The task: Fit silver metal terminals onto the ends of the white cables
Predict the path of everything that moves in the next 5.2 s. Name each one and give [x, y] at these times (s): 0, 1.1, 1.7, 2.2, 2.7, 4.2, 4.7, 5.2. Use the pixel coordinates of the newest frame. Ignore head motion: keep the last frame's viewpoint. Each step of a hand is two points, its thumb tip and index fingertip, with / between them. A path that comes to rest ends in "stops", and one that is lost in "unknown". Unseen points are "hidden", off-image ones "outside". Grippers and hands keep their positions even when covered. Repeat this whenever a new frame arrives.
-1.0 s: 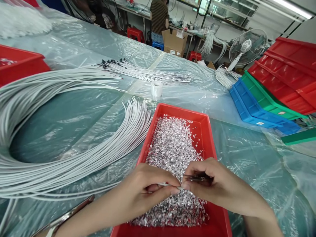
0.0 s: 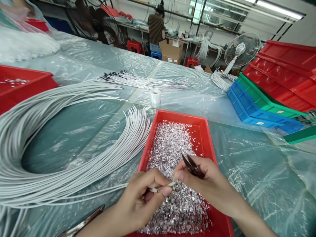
dark metal thread snips: [193, 167] [188, 199] [186, 206] [190, 188] [203, 169] [190, 167] [182, 170] [177, 170]
pair of white cables: [167, 186] [166, 176] [166, 177] [152, 171] [166, 170] [162, 188] [159, 183] [157, 186]
left hand: [167, 186]/[165, 194] [163, 176]/[157, 191] [167, 177]/[165, 188] [165, 166]/[162, 177] [163, 166]/[171, 176] [164, 168]/[163, 183] [160, 164]/[161, 179] [158, 165]/[160, 181]
right hand: [174, 178]/[177, 180] [183, 184]/[170, 189] [183, 185]/[171, 194] [180, 189]/[167, 184] [179, 171]/[178, 167] [172, 174]/[169, 172] [170, 179]/[167, 170] [170, 176]/[165, 174]

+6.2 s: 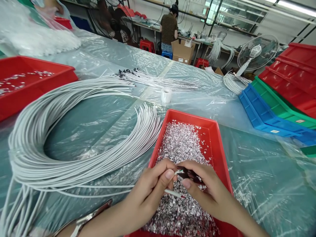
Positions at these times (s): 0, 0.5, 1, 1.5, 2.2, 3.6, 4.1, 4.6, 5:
dark metal thread snips: [189, 174] [190, 176] [190, 181] [190, 173] [199, 167] [200, 168] [200, 167] [204, 169] [204, 172]
pair of white cables: [172, 192] [173, 195] [178, 202] [165, 193] [167, 185] [174, 199] [170, 191] [171, 185] [177, 193]
left hand: [172, 171]/[173, 186] [173, 173]/[174, 186] [171, 183]/[176, 186] [166, 172]/[169, 189] [171, 166]/[167, 187] [174, 180]/[174, 195] [174, 174]/[173, 190] [175, 171]/[173, 186] [179, 178]/[172, 181]
right hand: [182, 183]/[175, 174] [182, 185]/[174, 174] [182, 192]/[174, 179] [181, 175]/[174, 169] [176, 178]/[177, 172] [179, 198]/[189, 185] [178, 186]/[184, 183] [181, 175]/[180, 179] [180, 177]/[180, 183]

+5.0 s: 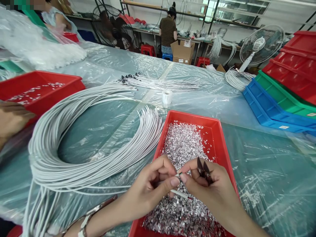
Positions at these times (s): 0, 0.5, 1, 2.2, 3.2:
left hand: [179, 178]/[172, 181] [174, 175]/[170, 185] [174, 176]/[172, 187] [174, 179]/[177, 191] [177, 186]/[171, 208]
right hand: [181, 177]/[180, 183] [179, 178]/[179, 184] [180, 178]/[181, 181] [181, 180]/[182, 185] [181, 188]/[182, 191]

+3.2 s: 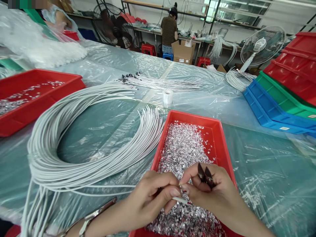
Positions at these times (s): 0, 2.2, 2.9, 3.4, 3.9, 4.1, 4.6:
dark metal thread snips: [206, 176] [229, 148] [231, 156] [214, 174] [190, 173] [188, 174] [185, 176]
white cable: hidden hidden [158, 145] [125, 187] [116, 190] [117, 188] [116, 188]
left hand: [178, 187]/[172, 209] [102, 192]/[113, 181] [148, 158]/[150, 168] [179, 166]/[184, 167] [176, 174]/[183, 175] [176, 176]/[181, 176] [173, 183]/[181, 182]
right hand: [183, 190]/[183, 193] [214, 148]/[214, 150] [215, 150]/[223, 161] [195, 169]/[194, 173] [189, 179]/[177, 169] [187, 181]/[176, 168] [182, 186]/[173, 174]

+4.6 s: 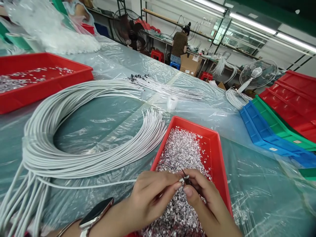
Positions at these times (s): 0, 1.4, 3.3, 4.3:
dark metal thread snips: [188, 180] [204, 186] [208, 176] [196, 187]
white cable: [122, 182] [136, 182] [128, 185] [124, 188]
left hand: [176, 185]/[184, 184] [184, 193]/[190, 194] [180, 196]/[189, 193] [177, 182]/[186, 187]
right hand: [184, 189]/[176, 176] [195, 189]/[204, 200] [191, 179]/[195, 186] [191, 191]/[186, 181]

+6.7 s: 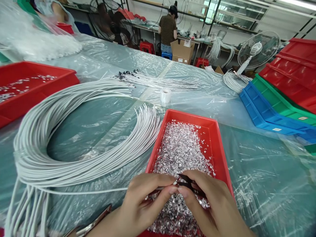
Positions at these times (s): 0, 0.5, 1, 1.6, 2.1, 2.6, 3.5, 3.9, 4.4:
dark metal thread snips: [190, 185] [187, 188] [183, 191] [213, 204] [201, 205] [199, 207] [202, 202] [204, 197] [203, 196]
white cable: [115, 190] [111, 196] [107, 199] [104, 198] [105, 200] [103, 204] [107, 200] stops
left hand: [173, 185]/[177, 186] [169, 194]/[175, 192] [166, 202]/[171, 199] [168, 188]/[172, 188] [166, 190]/[174, 188] [165, 199]/[175, 188] [166, 190]/[174, 189] [169, 191]/[176, 188] [170, 191]/[176, 188]
right hand: [184, 190]/[178, 181] [179, 195]/[174, 181] [174, 199]/[170, 183] [190, 187]/[185, 184] [188, 186]/[179, 186] [190, 187]/[179, 188] [189, 187]/[182, 187] [184, 186]/[178, 187] [185, 187]/[181, 191]

